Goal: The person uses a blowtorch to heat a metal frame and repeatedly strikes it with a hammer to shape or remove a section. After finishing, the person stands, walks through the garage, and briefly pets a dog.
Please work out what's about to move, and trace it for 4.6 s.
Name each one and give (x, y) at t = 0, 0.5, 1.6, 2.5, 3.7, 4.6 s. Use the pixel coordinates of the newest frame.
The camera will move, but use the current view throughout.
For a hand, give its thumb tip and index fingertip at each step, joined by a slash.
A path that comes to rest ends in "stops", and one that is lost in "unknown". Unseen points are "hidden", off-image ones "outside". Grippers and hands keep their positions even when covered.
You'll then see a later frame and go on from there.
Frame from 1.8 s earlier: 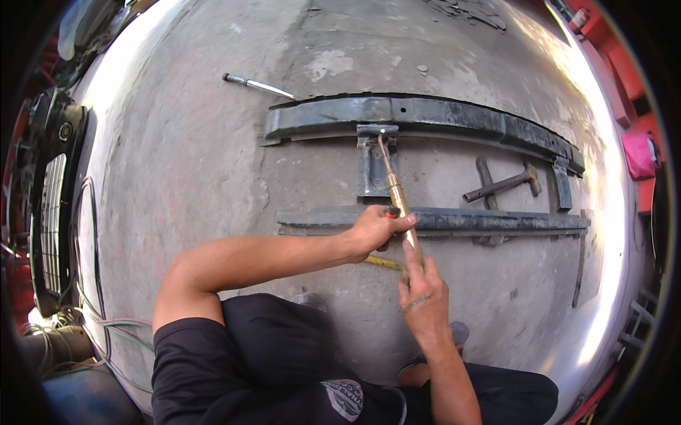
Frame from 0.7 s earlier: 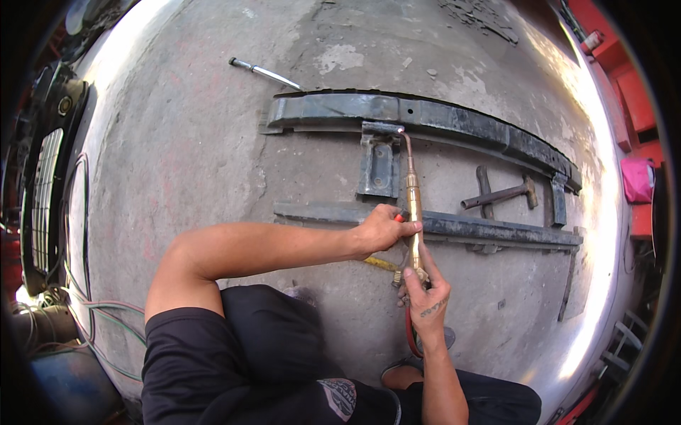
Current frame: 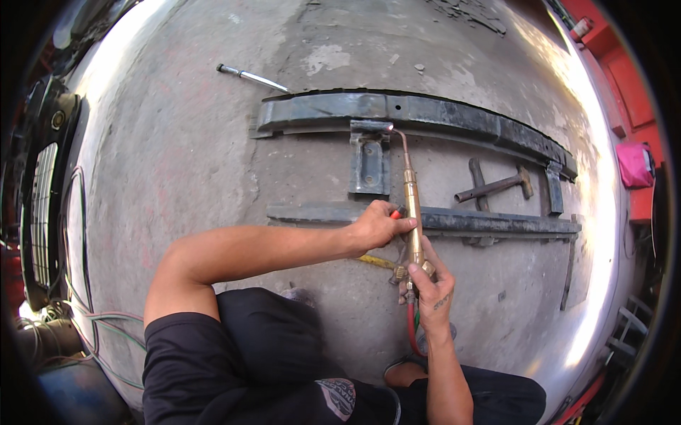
right hand: (414, 266)/(419, 239) (407, 267)/(417, 240) (408, 265)/(412, 239) (409, 266)/(414, 239) (397, 268)/(406, 239) (418, 262)/(418, 243)

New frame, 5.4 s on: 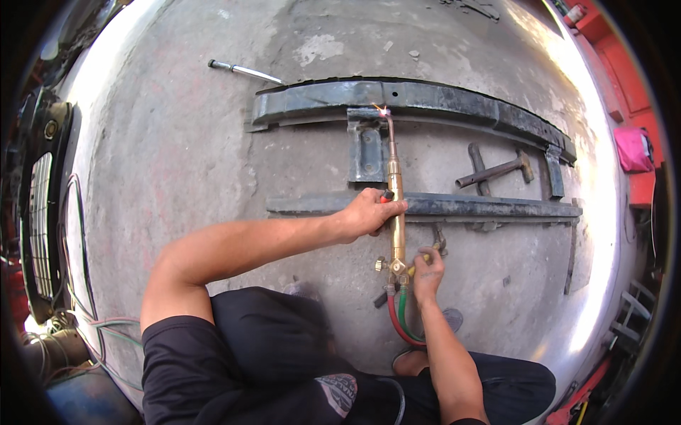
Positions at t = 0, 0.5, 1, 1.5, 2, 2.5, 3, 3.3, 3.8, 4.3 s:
brass gas blowtorch: (397, 198) (402, 197) (401, 196) (397, 196) (381, 203) (378, 204) (376, 202) stops
yellow-handled hammer: (419, 263) (458, 256) (458, 181) (445, 146) (423, 118) (448, 97) (422, 116) (410, 133) stops
left hand: (407, 205)/(394, 218) (414, 204)/(400, 218) (409, 204)/(398, 217) (405, 204)/(393, 217) (391, 212)/(381, 225) (387, 214)/(380, 227) (385, 210)/(377, 223) (386, 206)/(377, 219) stops
right hand: (418, 258)/(419, 251) (453, 263)/(459, 258) (444, 216)/(451, 200) (431, 180)/(438, 158) (427, 156)/(437, 124) (447, 138)/(461, 106) (424, 149)/(434, 121) (421, 157)/(424, 137) stops

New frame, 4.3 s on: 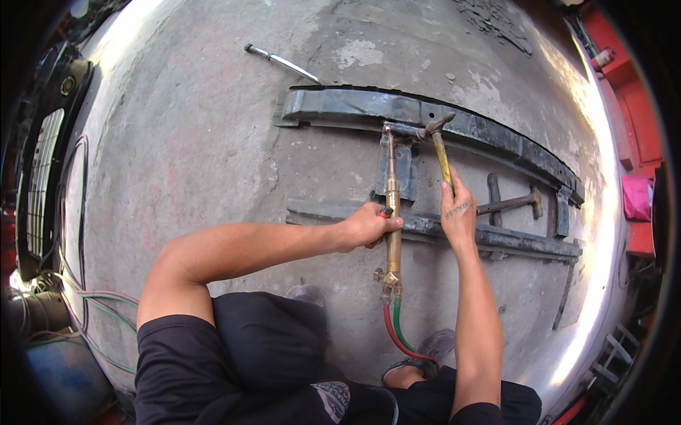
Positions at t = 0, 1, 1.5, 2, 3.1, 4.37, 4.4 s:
yellow-handled hammer: (443, 159) (451, 202) (447, 203) hidden (442, 203) (440, 211) (440, 209)
right hand: (448, 182)/(452, 163) (449, 226)/(453, 214) (451, 230)/(460, 214) unknown

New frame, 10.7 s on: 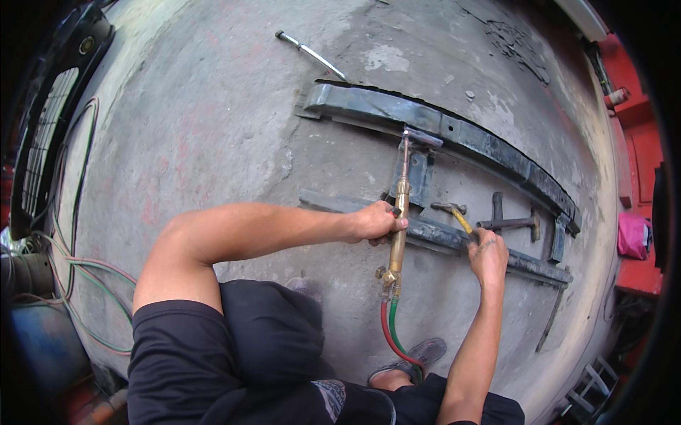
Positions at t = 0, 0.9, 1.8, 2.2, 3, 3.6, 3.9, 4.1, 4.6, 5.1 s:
brass gas blowtorch: (401, 215) (389, 207) (386, 208) stops
left hand: (406, 222)/(397, 232) (394, 207)/(386, 227) (383, 206)/(391, 225) stops

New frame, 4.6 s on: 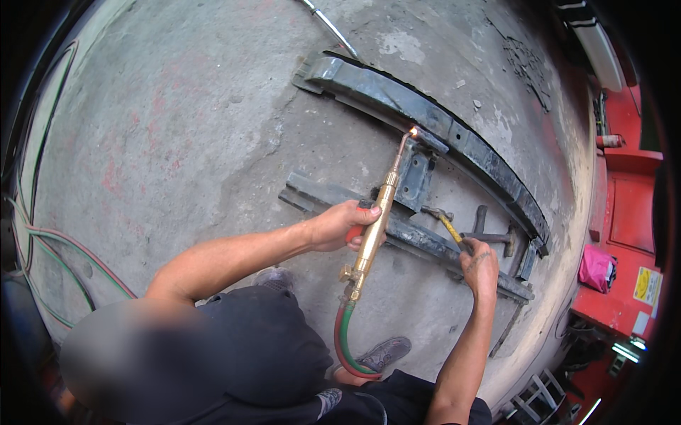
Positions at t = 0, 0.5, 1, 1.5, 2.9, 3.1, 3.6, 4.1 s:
brass gas blowtorch: (382, 209) (380, 208) (382, 209) (383, 209) (374, 207) (368, 209) (374, 209) (380, 211)
yellow-handled hammer: (451, 229) (451, 230) (450, 230) (449, 232) (450, 164) (483, 153) (448, 159) (444, 165)
left hand: (380, 208)/(385, 227) (379, 207)/(384, 226) (380, 208)/(384, 228) (382, 207)/(382, 230) (372, 206)/(375, 229) (367, 205)/(370, 229) (373, 212)/(374, 231) (378, 206)/(377, 226)
right hand: (465, 255)/(469, 240) (465, 256)/(468, 240) (461, 258)/(467, 241) (460, 259)/(464, 244) (449, 197)/(465, 174) (474, 200)/(490, 174) (451, 197)/(463, 172) (447, 194)/(459, 173)

